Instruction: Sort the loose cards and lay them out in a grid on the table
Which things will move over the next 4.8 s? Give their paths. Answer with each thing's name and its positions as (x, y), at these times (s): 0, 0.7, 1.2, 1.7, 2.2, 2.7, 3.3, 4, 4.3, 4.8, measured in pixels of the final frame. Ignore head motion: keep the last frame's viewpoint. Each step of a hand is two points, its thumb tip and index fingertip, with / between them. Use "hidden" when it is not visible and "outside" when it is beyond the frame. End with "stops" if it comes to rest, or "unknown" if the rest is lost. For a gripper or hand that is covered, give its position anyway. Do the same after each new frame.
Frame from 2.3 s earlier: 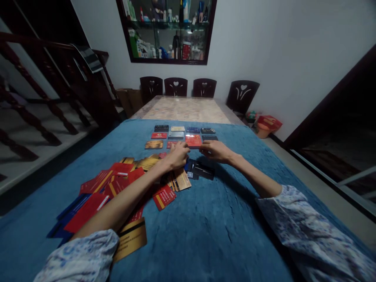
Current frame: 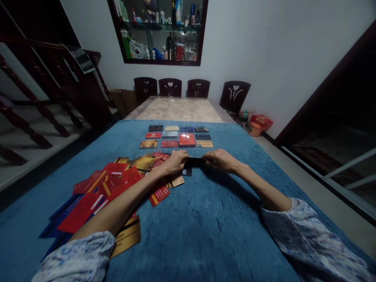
black card with white text: (196, 161) (195, 157) (195, 157) (195, 156) (195, 155) (195, 154) (195, 154) (192, 155) (189, 154) (184, 153)
left hand: (184, 161)/(188, 165) (185, 159)/(195, 153) (185, 158)/(193, 151) (185, 158)/(193, 154) (183, 159)/(191, 152) (186, 161)/(191, 150) (184, 160)/(190, 152) (183, 161)/(186, 154) (181, 160)/(184, 153) (175, 159)/(178, 151)
right hand: (207, 161)/(204, 165) (205, 158)/(196, 153) (204, 158)/(197, 152) (204, 159)/(197, 153) (204, 161)/(194, 150) (204, 160)/(195, 147) (201, 161)/(195, 148) (198, 161)/(193, 150) (195, 160)/(192, 150) (190, 159)/(185, 150)

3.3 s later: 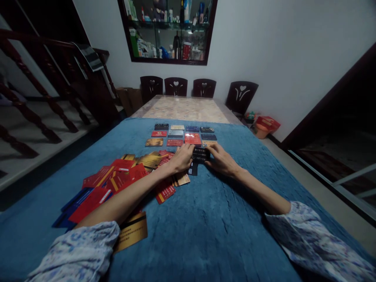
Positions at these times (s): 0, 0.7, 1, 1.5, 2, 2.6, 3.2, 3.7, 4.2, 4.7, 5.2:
black card with white text: (201, 154) (197, 154) (194, 153) (189, 151) (182, 147) (172, 138) (164, 131) (162, 127) stops
left hand: (190, 159)/(196, 151) (188, 160)/(192, 153) (186, 159)/(189, 152) (180, 157)/(184, 150) (174, 152)/(177, 146) (165, 144)/(169, 137) (159, 136)/(161, 132) (157, 133)/(159, 129) (156, 130)/(159, 127) (156, 131)/(158, 130) (155, 131)/(158, 130)
right hand: (207, 161)/(201, 148) (203, 161)/(198, 149) (201, 160)/(198, 150) (196, 158)/(190, 149) (189, 154)/(188, 147) (179, 144)/(180, 139) (172, 137)/(172, 133) (169, 132)/(169, 129) (168, 130)/(168, 126) (169, 130)/(169, 128) (169, 130)/(166, 128)

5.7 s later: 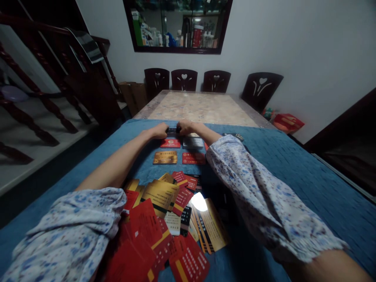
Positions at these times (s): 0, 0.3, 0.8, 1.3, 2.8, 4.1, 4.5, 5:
gold card with black stripe: (160, 194) (160, 194) (160, 194) (160, 194) (157, 194) (171, 190) (170, 187) (169, 184)
left hand: (164, 137)/(168, 136) (162, 136)/(169, 131) (162, 137)/(166, 130) (156, 144)/(159, 140) (146, 190)/(156, 193) (168, 202)/(168, 196) (159, 192)/(165, 191) (154, 188)/(164, 178)
right hand: (181, 135)/(179, 132) (182, 135)/(179, 132) (180, 131)/(177, 129) (183, 139)/(179, 140) (164, 207)/(157, 201) (187, 197)/(184, 197) (188, 187)/(182, 189) (181, 180)/(172, 174)

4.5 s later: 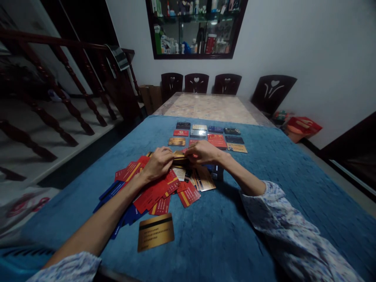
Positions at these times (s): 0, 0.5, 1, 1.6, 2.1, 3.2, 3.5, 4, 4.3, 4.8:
gold card with black stripe: (179, 157) (179, 156) (180, 156) (178, 156) (178, 154) (177, 139) stops
left hand: (172, 159)/(176, 160) (169, 157)/(176, 152) (171, 160)/(176, 151) (171, 161)/(175, 150) (170, 160)/(173, 150) (168, 144)/(173, 139) (168, 144)/(172, 140) (168, 145)/(172, 143) stops
right hand: (191, 158)/(187, 160) (187, 154)/(181, 150) (189, 156)/(181, 149) (190, 161)/(179, 150) (187, 162)/(186, 155) (186, 146)/(184, 144) (185, 145)/(183, 143) stops

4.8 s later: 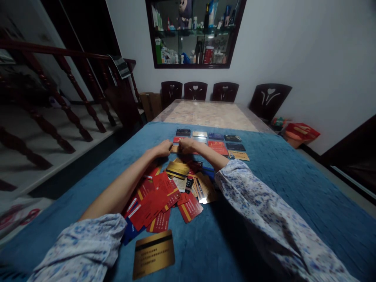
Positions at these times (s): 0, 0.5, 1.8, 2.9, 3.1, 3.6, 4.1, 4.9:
left hand: (167, 153)/(172, 151) (166, 153)/(172, 148) (172, 160)/(181, 153) (173, 171)/(177, 174) (176, 172)/(177, 174) (179, 176)/(180, 175) (176, 173)/(178, 176) (173, 169)/(181, 162)
right hand: (184, 152)/(181, 149) (184, 153)/(181, 150) (194, 156)/(189, 153) (182, 182)/(183, 173) (185, 182)/(186, 175) (191, 178)/(189, 176) unknown

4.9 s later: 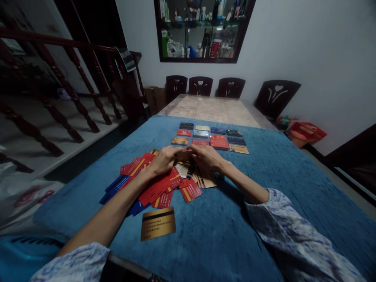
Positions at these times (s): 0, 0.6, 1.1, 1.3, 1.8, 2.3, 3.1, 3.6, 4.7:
gold card with black stripe: (184, 155) (184, 155) (182, 155) (182, 155) (182, 153) (181, 148) (180, 141) stops
left hand: (176, 158)/(184, 152) (174, 158)/(181, 151) (177, 160)/(181, 149) (176, 160)/(180, 149) (175, 160)/(179, 150) (172, 155)/(179, 147) (173, 145)/(178, 140) (173, 144)/(178, 140) (172, 144)/(176, 142)
right hand: (195, 155)/(186, 151) (195, 158)/(184, 150) (191, 161)/(183, 150) (190, 161)/(184, 152) (188, 161)/(188, 153) (187, 157)/(188, 151) (187, 146)/(187, 142) stops

